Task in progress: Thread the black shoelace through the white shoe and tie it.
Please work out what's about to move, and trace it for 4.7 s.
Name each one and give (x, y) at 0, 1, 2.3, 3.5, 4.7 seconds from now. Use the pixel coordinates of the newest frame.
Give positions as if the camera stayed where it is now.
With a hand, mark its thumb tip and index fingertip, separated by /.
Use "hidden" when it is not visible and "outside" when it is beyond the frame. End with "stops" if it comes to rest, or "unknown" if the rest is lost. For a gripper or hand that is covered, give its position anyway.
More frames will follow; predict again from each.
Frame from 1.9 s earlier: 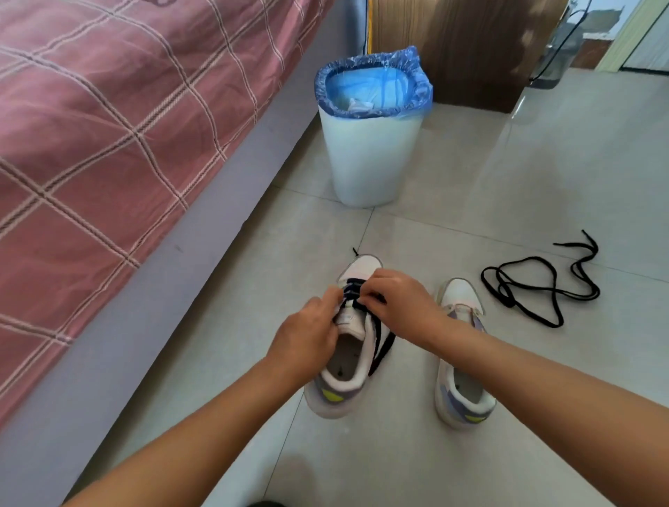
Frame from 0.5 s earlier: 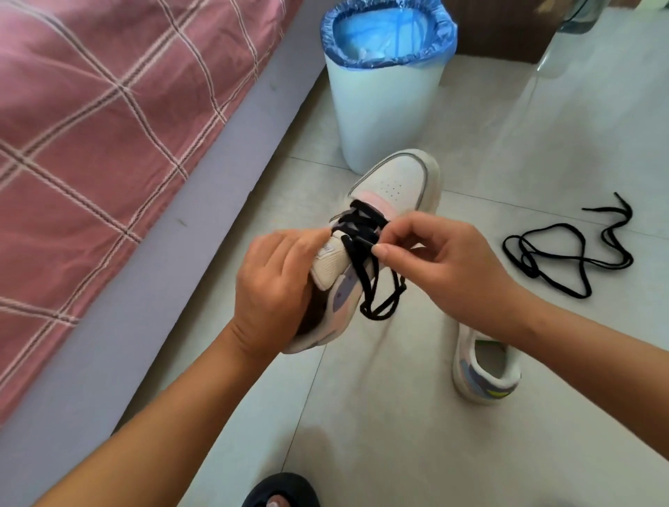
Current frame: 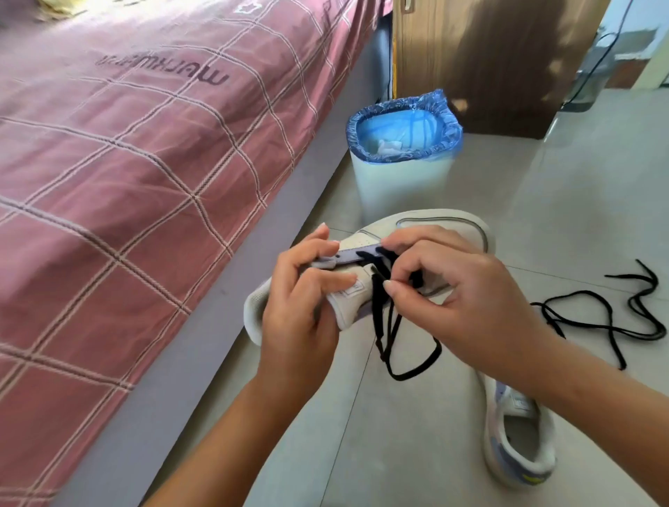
white sneaker: (361, 277) (369, 242) (371, 240) (366, 243) (404, 356)
black shoelace: (384, 277) (392, 256) (413, 275) (412, 276) (371, 326)
left hand: (345, 282)/(354, 276) (342, 274)/(344, 266) (364, 287)/(373, 282) (365, 291)/(366, 281) (334, 301)/(336, 295)
right hand: (391, 283)/(399, 288) (406, 280)/(416, 291) (421, 296)/(425, 306) (405, 265)/(406, 233) (557, 248)/(564, 233)

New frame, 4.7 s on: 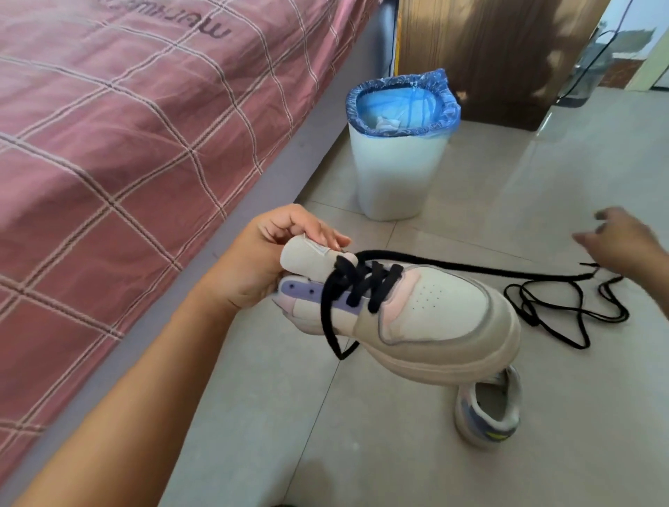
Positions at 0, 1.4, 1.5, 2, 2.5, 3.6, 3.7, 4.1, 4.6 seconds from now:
white sneaker: (392, 308) (364, 324) (368, 323) (338, 362) (367, 372) (364, 385) (365, 384) (364, 378) (364, 374)
black shoelace: (363, 280) (375, 293) (368, 292) (337, 330) (387, 333) (363, 353) (362, 352) (364, 345) (364, 343)
left hand: (328, 258)/(332, 246) (357, 308)/(360, 300) (358, 320)/(358, 310) (326, 357)/(327, 344) (354, 374)/(361, 356) (358, 397)/(352, 379) (354, 394)/(351, 377) (345, 367)/(352, 356) (353, 361)/(350, 353)
right hand: (540, 228)/(548, 216) (378, 314)/(382, 285) (366, 344)/(369, 312) (343, 358)/(363, 361) (437, 257)/(441, 274) (376, 398)/(377, 383) (377, 390)/(376, 369) (374, 372)/(377, 358) (379, 367)/(376, 349)

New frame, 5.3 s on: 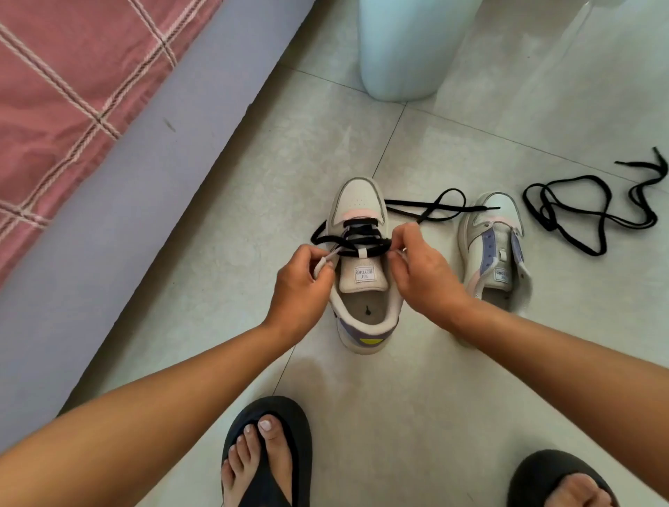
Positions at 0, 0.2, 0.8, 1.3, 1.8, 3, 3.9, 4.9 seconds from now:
white sneaker: (363, 267) (380, 227) (468, 121) outside hidden hidden hidden (392, 220)
black shoelace: (362, 236) (379, 203) (445, 91) outside hidden hidden hidden (371, 194)
left hand: (330, 260)/(331, 261) (341, 229)/(347, 214) (381, 89)/(413, 68) unknown
right hand: (391, 252)/(393, 248) (423, 222)/(416, 221) (560, 83)/(596, 44) outside unknown

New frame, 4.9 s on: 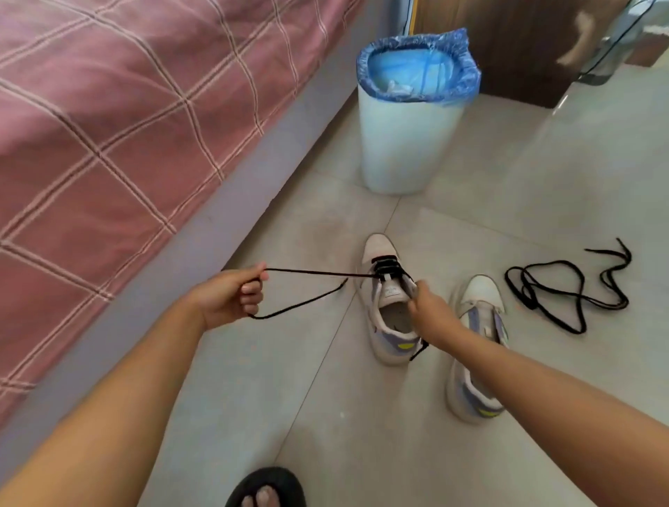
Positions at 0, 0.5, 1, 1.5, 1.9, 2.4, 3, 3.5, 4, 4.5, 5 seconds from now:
white sneaker: (389, 297) (423, 268) (358, 321) (355, 325) (356, 318) (356, 318) (351, 321) stops
black shoelace: (371, 273) (400, 246) (352, 290) (349, 286) (353, 290) (353, 289) (348, 294) stops
left hand: (262, 261)/(261, 276) (199, 307)/(201, 308) (324, 259)/(336, 265) (334, 299)/(344, 306) (333, 304)/(331, 301) (342, 306)/(339, 308) (336, 324)/(325, 321) (339, 329)/(330, 322) (341, 327)/(330, 320) (324, 304)/(328, 314) (322, 290)/(322, 292)
right hand: (413, 300)/(415, 297) (444, 266)/(448, 267) (359, 292)/(362, 295) (329, 310)/(331, 320) (354, 313)/(352, 307) (351, 313)/(348, 306) (389, 338)/(371, 338) (376, 373)/(373, 362) (353, 334)/(359, 340) (368, 361)/(381, 362) (371, 365)/(381, 370)

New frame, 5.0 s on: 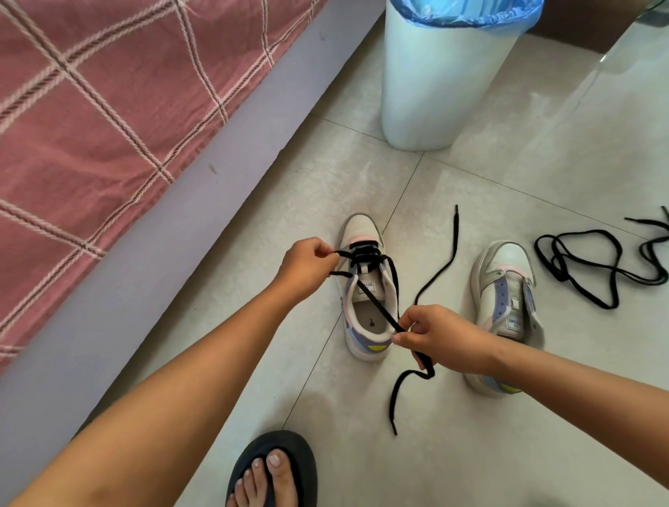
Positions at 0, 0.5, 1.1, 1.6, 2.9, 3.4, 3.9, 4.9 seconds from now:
white sneaker: (367, 287) (367, 287) (365, 283) (365, 282) (328, 280) (335, 281) stops
black shoelace: (364, 263) (364, 264) (367, 264) (367, 258) (346, 251) (345, 255) (347, 253) (341, 251)
left hand: (336, 253)/(336, 255) (332, 248)/(334, 256) (348, 286)/(337, 293) (348, 290)/(337, 296) (306, 284)/(297, 295) (326, 292)/(307, 290) (336, 262)/(338, 263) (343, 269)/(344, 262)
right hand: (388, 335)/(398, 340) (392, 321)/(402, 337) (443, 482)/(458, 471) (405, 264)/(400, 252) (622, 184)/(581, 187) (557, 254)/(565, 253) (428, 247)/(426, 251) (353, 263)/(361, 252)

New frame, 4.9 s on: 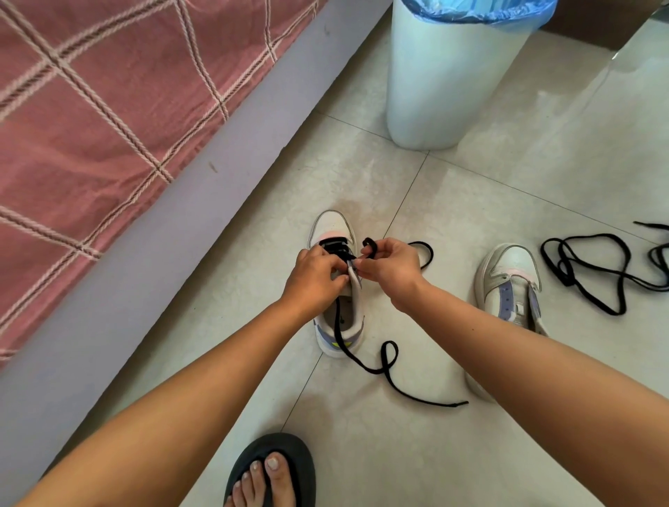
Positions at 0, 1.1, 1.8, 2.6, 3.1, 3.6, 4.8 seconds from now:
white sneaker: (338, 283) (343, 286) (348, 293) (358, 285) stops
black shoelace: (343, 252) (354, 257) (361, 268) (359, 265) (364, 258) (356, 258) (355, 265)
left hand: (345, 271)/(346, 263) (334, 272)/(337, 275) (351, 276)/(347, 273) (256, 343)/(258, 337) (367, 268)/(357, 268) (351, 268)/(344, 272) (277, 282)/(268, 295)
right hand: (355, 264)/(364, 253) (494, 228)/(489, 221) (367, 301)/(381, 283) (377, 277)/(391, 269) (393, 259)/(390, 262) (376, 284)/(396, 255) (387, 242)/(387, 252)

